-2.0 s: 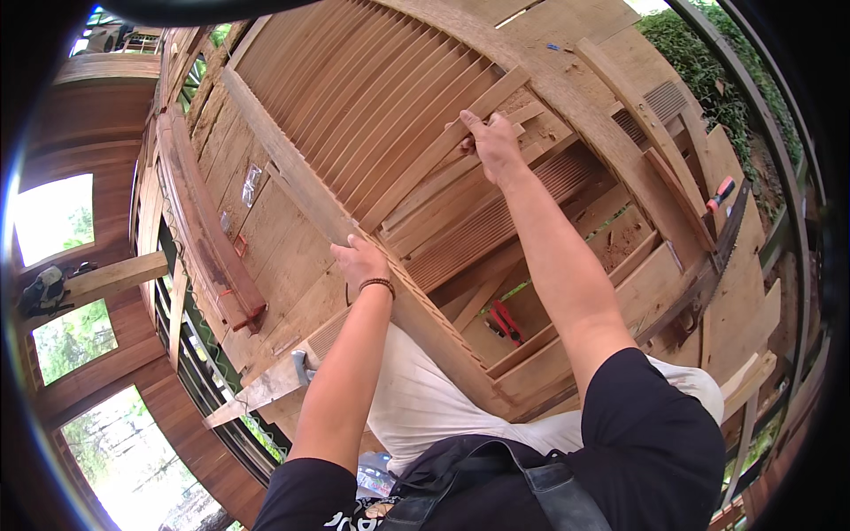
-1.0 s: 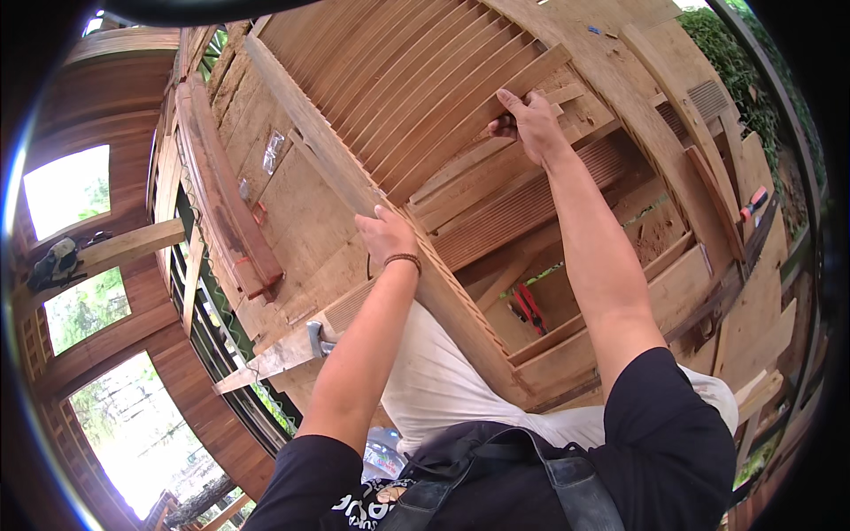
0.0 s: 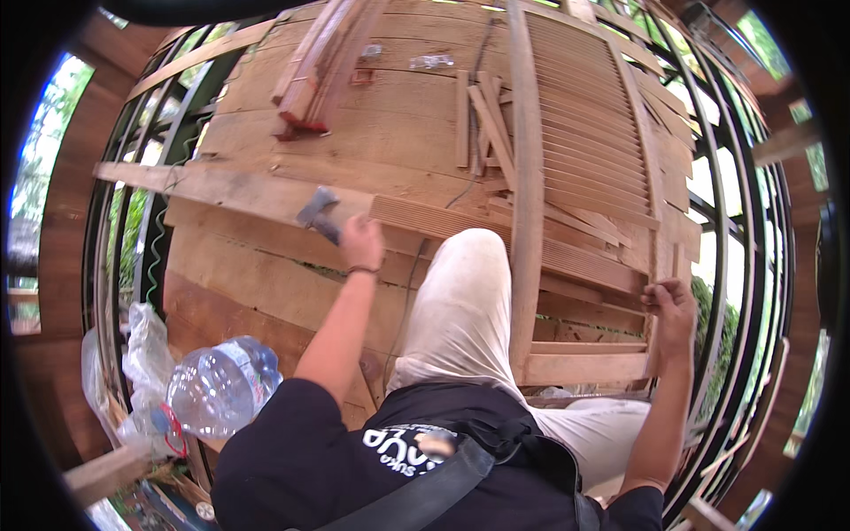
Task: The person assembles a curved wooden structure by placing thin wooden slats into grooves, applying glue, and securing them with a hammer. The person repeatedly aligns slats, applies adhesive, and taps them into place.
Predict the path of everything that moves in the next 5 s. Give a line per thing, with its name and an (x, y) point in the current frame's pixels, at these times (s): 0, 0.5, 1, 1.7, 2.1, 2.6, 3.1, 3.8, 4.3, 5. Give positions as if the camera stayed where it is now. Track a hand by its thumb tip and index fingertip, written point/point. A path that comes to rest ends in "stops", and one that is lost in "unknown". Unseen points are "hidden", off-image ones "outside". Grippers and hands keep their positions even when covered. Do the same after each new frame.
thin wooden slat: (606, 208) (606, 208) (606, 208) (595, 201) (596, 203) (599, 205) (591, 203) (590, 200) (574, 174) (579, 178)
hatchet hammer with black handle: (329, 228) (332, 237) (541, 200) (678, 269) (678, 255) (681, 259) (684, 258) (686, 263) (690, 283) (601, 523)
left hand: (371, 222)/(366, 220) (353, 236)/(353, 241) (511, 249)/(505, 238) (541, 202)/(551, 178) (540, 201)/(551, 183) (539, 200)/(552, 183) (535, 198)/(548, 181) (533, 193)/(547, 177) (511, 181)/(526, 166) (534, 184)/(550, 167)
right hand: (657, 282)/(650, 279) (631, 290)/(624, 281) (558, 252)/(560, 241) (648, 271)/(651, 274) (652, 257)/(654, 260) (654, 264)/(656, 265) (653, 267)/(656, 267) (649, 264)/(650, 265) (651, 274)/(653, 271) (547, 481)/(548, 482)

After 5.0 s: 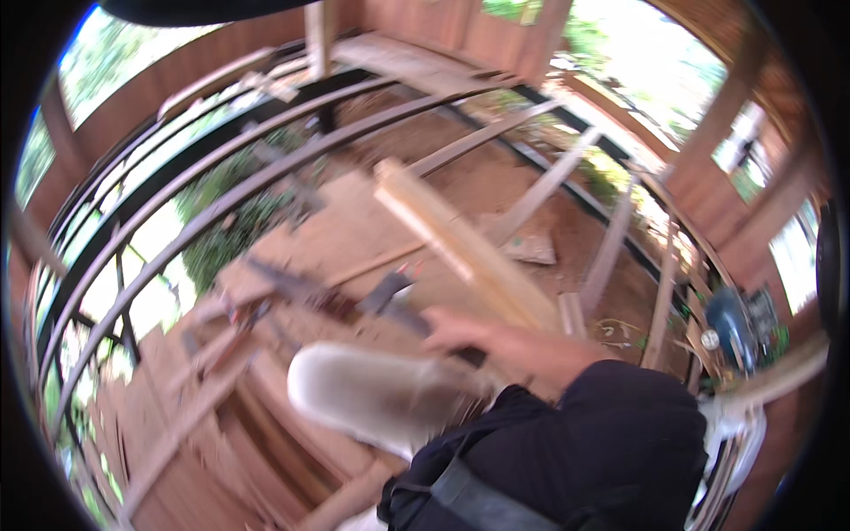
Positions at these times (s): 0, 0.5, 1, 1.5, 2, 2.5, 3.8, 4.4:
hatchet hammer with black handle: (414, 321) (362, 298) (354, 262) (310, 278) stops
hand saw with brown handle: (308, 292) (308, 292) (308, 292) (301, 275) (296, 280) (192, 268) (185, 376) (195, 384)
left hand: (268, 505)/(246, 502) (275, 521)/(253, 517) outside outside (279, 525)/outside (193, 429)/(200, 435) stops
right hand: (434, 346)/(435, 331) (387, 306)/(392, 293) (374, 281)/(386, 271) (375, 335)/(375, 320) (375, 301)/(373, 296) (278, 293)/(269, 275) (257, 361)/(255, 354) (261, 348)/(259, 341)

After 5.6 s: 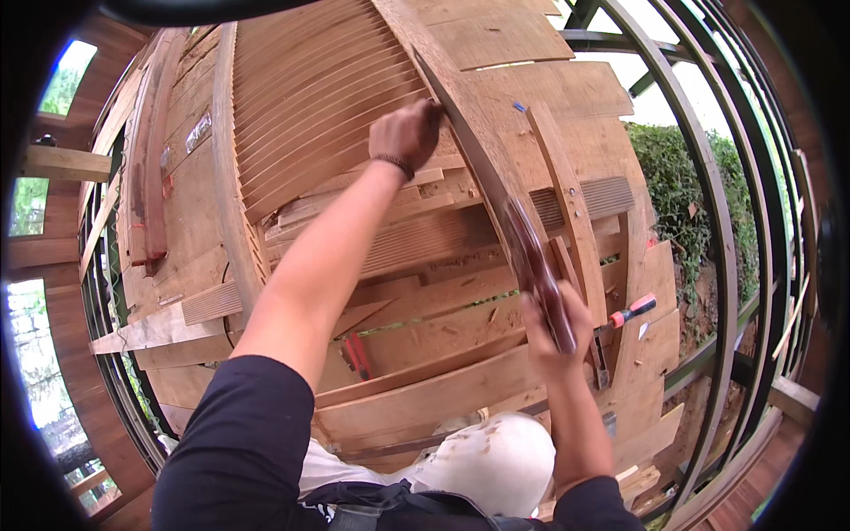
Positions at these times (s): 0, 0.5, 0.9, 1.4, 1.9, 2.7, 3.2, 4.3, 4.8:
hand saw with brown handle: (498, 196) (498, 185) (481, 152) (491, 161) (494, 182) (520, 222) (499, 181) (491, 165) (507, 206)
right hand: (518, 285)/(528, 290) (515, 290)/(526, 295) (509, 256)/(518, 261) (513, 264)/(525, 272) (515, 281)/(525, 295) (541, 324)/(551, 331) (517, 286)/(528, 296) (512, 267)/(523, 278) (530, 315)/(539, 318)

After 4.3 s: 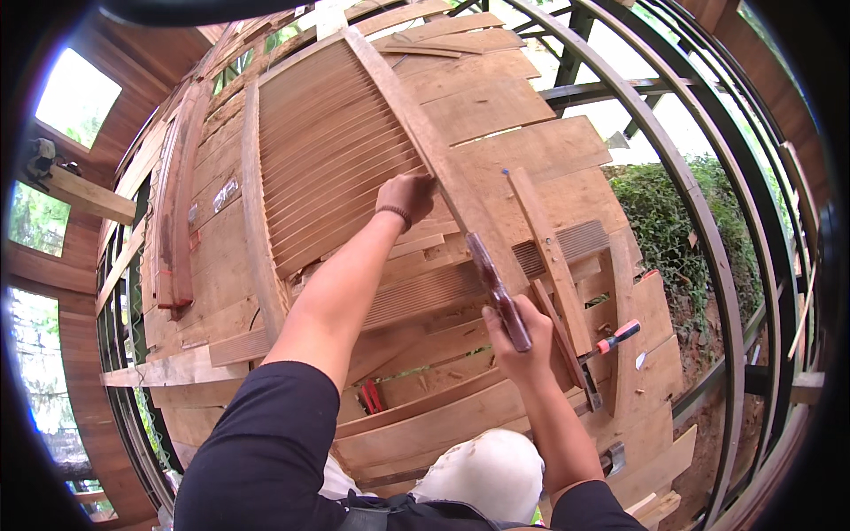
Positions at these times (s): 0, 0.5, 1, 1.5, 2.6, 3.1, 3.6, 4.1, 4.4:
hand saw with brown handle: (467, 232) (483, 264) (497, 281) (481, 256) (478, 268) (472, 257) (474, 246) (472, 233) (491, 277)
right hand: (491, 311)/(501, 320) (510, 350)/(518, 351) (510, 360)/(521, 364) (505, 341)/(513, 341) (499, 349)/(510, 357) (496, 340)/(507, 348) (498, 326)/(508, 331) (498, 314)/(507, 316) (511, 348)/(519, 350)

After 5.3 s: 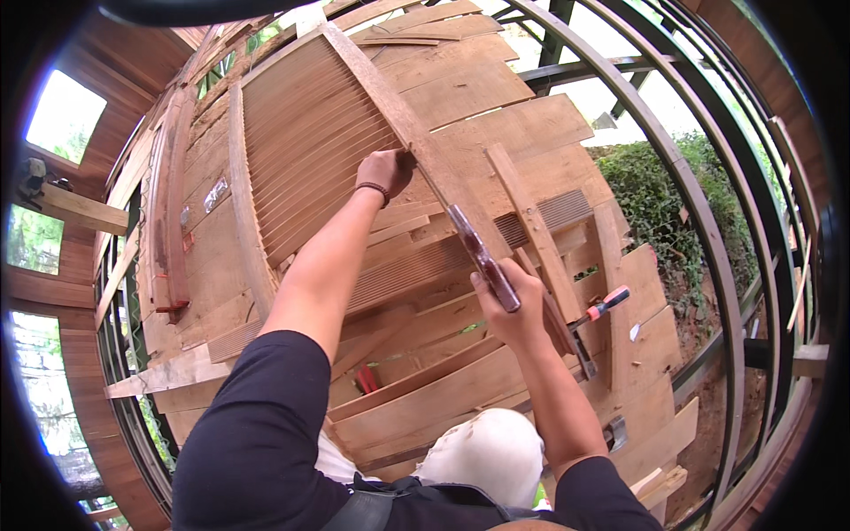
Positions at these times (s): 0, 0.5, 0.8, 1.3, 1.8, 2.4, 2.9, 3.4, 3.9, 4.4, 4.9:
thin wooden slat: (337, 207) (337, 211) (336, 211) (334, 215) (348, 223) (347, 226) (346, 221) (346, 222) (350, 216) (346, 220) (344, 222)
hand saw with brown handle: (452, 210) (646, 308) (635, 350) (616, 361) (601, 309) stops
left hand: (405, 167)/(400, 165) (404, 186)/(389, 173) (422, 183)/(423, 168) (399, 187)/(389, 168) (409, 195)/(395, 185) (390, 177)/(377, 158) (398, 163)/(383, 147) stops
right hand: (480, 287)/(488, 288) (623, 381)/(625, 387) (614, 406)/(617, 407) (576, 427)/(584, 413) (637, 345)/(644, 337) (439, 204)/(469, 173) (437, 200)/(465, 180) stops

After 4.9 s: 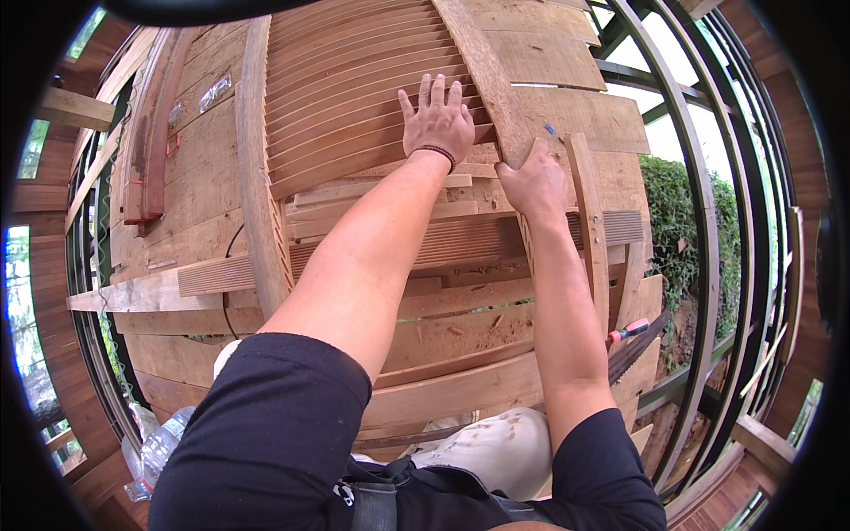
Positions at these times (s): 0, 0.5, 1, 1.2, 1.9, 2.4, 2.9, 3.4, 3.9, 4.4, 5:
left hand: (462, 108)/(454, 80) (462, 107)/(454, 82) (467, 99)/(452, 74) (470, 97)/(457, 72) (443, 149)/(446, 128) (447, 150)/(450, 129) (450, 154)/(453, 138) (448, 150)/(451, 136) stops

